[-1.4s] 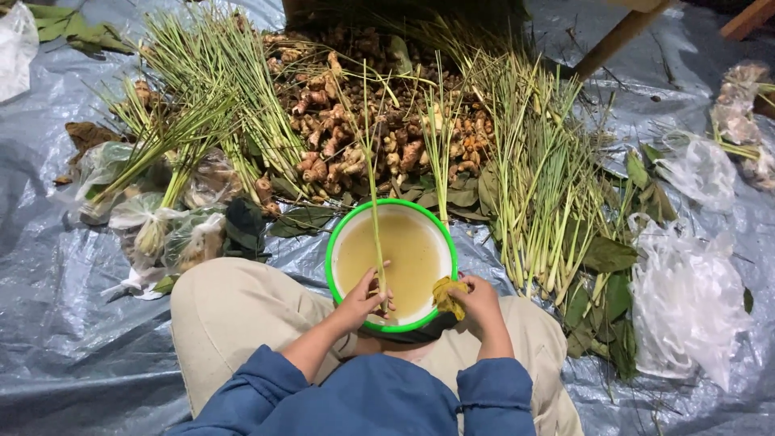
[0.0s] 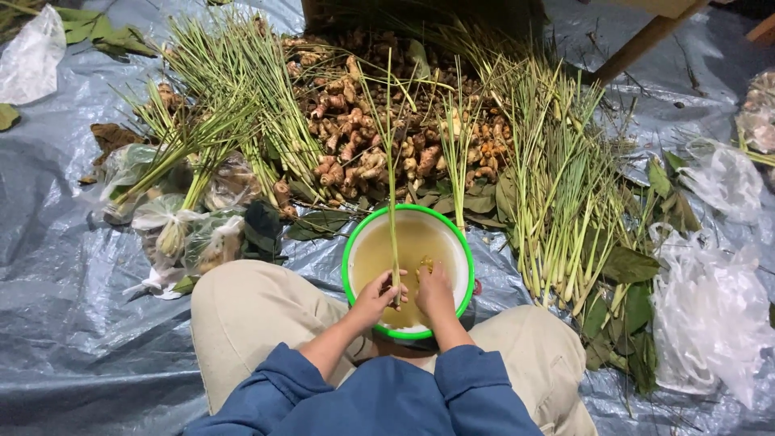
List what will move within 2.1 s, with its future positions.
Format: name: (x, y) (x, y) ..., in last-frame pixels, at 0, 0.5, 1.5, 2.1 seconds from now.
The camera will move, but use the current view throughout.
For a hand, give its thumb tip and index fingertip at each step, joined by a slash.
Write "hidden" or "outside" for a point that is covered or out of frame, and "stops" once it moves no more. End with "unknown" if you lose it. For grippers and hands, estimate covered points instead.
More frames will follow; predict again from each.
yellow cloth: (425, 266) (418, 284) hidden hidden
right hand: (419, 285)/(422, 275) (421, 266)/(418, 263) (418, 262)/(425, 289) (415, 271)/(425, 294)

